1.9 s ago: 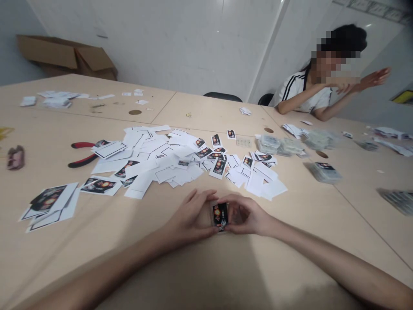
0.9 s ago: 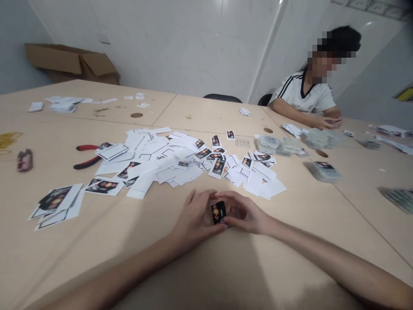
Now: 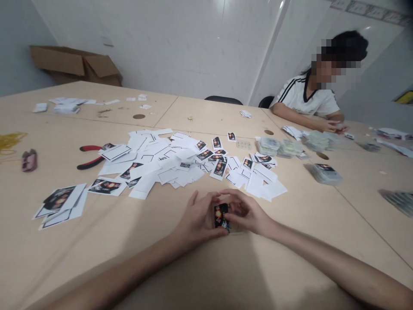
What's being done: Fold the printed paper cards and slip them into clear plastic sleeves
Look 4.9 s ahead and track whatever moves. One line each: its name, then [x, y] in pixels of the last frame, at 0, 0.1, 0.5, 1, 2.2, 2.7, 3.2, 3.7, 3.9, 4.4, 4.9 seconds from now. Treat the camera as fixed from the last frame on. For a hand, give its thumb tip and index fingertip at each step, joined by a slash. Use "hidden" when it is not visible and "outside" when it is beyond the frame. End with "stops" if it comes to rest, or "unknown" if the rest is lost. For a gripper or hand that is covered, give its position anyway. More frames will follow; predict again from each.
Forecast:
clear plastic case with dark printed label: [224, 218] [225, 219] [228, 224] [229, 226] [228, 230] [229, 229] [229, 229] [229, 229] [229, 229] [228, 227] [228, 226]
left hand: [228, 234]/[223, 198] [230, 236]/[224, 200] [234, 240]/[227, 200] [235, 246]/[229, 201] [235, 248]/[230, 204] [234, 244]/[231, 207] [235, 244]/[231, 208] [235, 244]/[231, 207] [234, 244]/[229, 205] stops
right hand: [226, 217]/[220, 194] [224, 215]/[221, 193] [221, 218]/[223, 193] [223, 217]/[222, 198] [225, 216]/[223, 203] [225, 215]/[220, 203] [225, 215]/[220, 204] [224, 216]/[219, 204] [224, 215]/[219, 203] [223, 209]/[224, 195] [221, 225]/[219, 200]

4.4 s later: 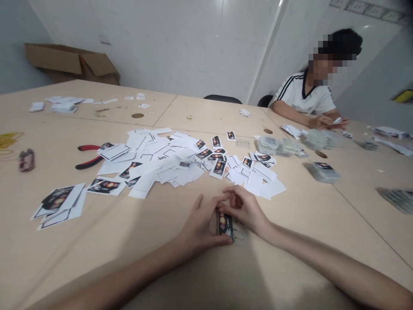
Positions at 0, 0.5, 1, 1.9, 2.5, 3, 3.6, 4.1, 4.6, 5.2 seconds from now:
clear plastic case with dark printed label: [228, 226] [228, 224] [229, 225] [233, 236] [235, 247] [220, 223] [221, 221] stops
left hand: [235, 242]/[230, 200] [234, 244]/[228, 202] [231, 241]/[229, 204] [227, 244]/[230, 216] [226, 241]/[233, 217] [220, 237]/[230, 206] [225, 241]/[224, 205] [226, 235]/[225, 203] [226, 233]/[225, 203] [225, 233]/[225, 206]
right hand: [223, 208]/[223, 194] [221, 224]/[218, 198] [226, 230]/[217, 205] [228, 249]/[212, 201] [231, 260]/[211, 203] [225, 223]/[218, 191] [224, 228]/[216, 196] [229, 232]/[218, 194] [233, 228]/[218, 195] [234, 222]/[218, 196]

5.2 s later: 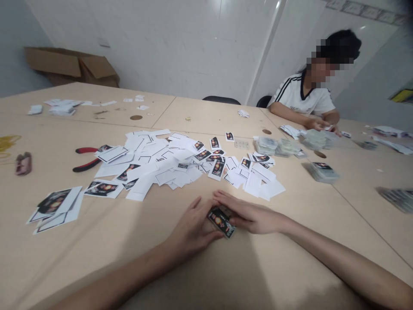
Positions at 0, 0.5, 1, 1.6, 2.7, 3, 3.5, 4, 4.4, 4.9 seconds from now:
clear plastic case with dark printed label: [221, 221] [220, 220] [220, 211] [221, 212] [219, 211] [219, 210] [221, 207] [220, 207] [220, 207] [224, 209]
left hand: [223, 235]/[223, 208] [218, 229]/[223, 211] [220, 230]/[215, 213] [219, 226]/[217, 212] [220, 227]/[216, 213] [213, 229]/[219, 213] [216, 227]/[219, 213] [217, 227]/[217, 213] [218, 228]/[217, 213] [216, 241]/[229, 220]
right hand: [233, 224]/[216, 198] [229, 219]/[217, 194] [232, 199]/[230, 190] [227, 209]/[221, 193] [226, 222]/[219, 196] [229, 220]/[222, 192] [228, 212]/[222, 192] [225, 217]/[222, 193] [225, 217]/[221, 194] [234, 194]/[228, 186]

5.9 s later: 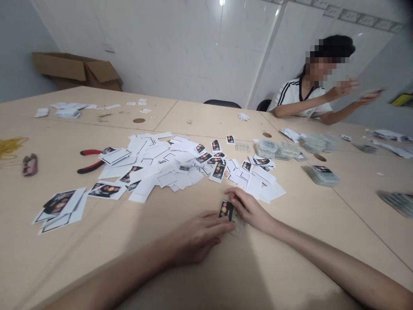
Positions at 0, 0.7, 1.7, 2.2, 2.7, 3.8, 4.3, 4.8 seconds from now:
clear plastic case with dark printed label: [228, 214] [226, 223] [281, 164] [314, 167] [318, 166] [326, 170] stops
clear plastic case of small parts: hidden hidden hidden hidden hidden [285, 150] [262, 162] [222, 216]
left hand: [217, 238]/[235, 230] [222, 237]/[229, 208] [217, 238]/[234, 222] [216, 236]/[232, 220] [216, 239]/[230, 227] [219, 243]/[224, 239] [213, 229]/[223, 221] [207, 227]/[213, 231]
right hand: [233, 199]/[225, 195] [227, 216]/[220, 201] [276, 174]/[275, 159] [305, 168]/[316, 166] [308, 160]/[323, 154] [290, 150]/[288, 149] [269, 149]/[263, 143] [220, 220]/[209, 204]

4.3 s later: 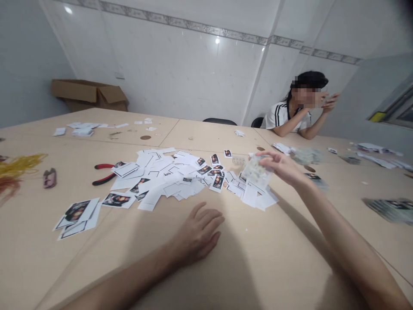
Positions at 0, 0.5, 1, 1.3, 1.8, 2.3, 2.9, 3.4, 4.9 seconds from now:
clear plastic case of small parts: [256, 172] [223, 218] [222, 223] [220, 225] [224, 230] [224, 232] [221, 235] stops
white paper card with dark picture: [217, 182] [217, 182] [217, 182] [217, 182] [217, 182] [217, 182] [234, 164] [209, 204] [201, 204]
left hand: [216, 232]/[224, 225] [210, 229]/[216, 232] [210, 220]/[216, 215] [218, 254]/[220, 226] [219, 240]/[222, 226] [218, 240]/[220, 232] [215, 229]/[220, 223] [213, 223]/[201, 194] [205, 213]/[202, 189]
right hand: [261, 161]/[256, 156] [222, 226]/[212, 211] [231, 244]/[216, 202] [233, 234]/[217, 203] [237, 187]/[233, 182] [221, 166]/[220, 162] [242, 157]/[237, 154] [216, 196]/[208, 187] [207, 247]/[198, 246]

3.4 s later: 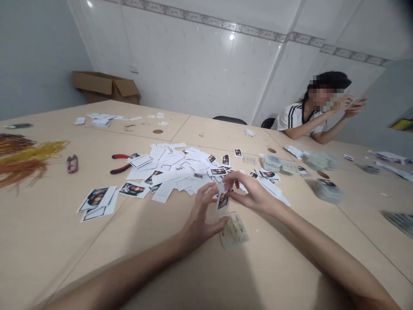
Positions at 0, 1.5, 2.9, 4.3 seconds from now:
white paper card with dark picture: [223, 200] [214, 199] [221, 205] [220, 198]
left hand: [225, 218]/[217, 188] [218, 208]/[217, 184] [217, 204]/[215, 188] [223, 206]/[221, 196]
right hand: [231, 192]/[223, 183] [223, 241]/[215, 239] [228, 201]/[217, 202] [234, 196]/[220, 194]

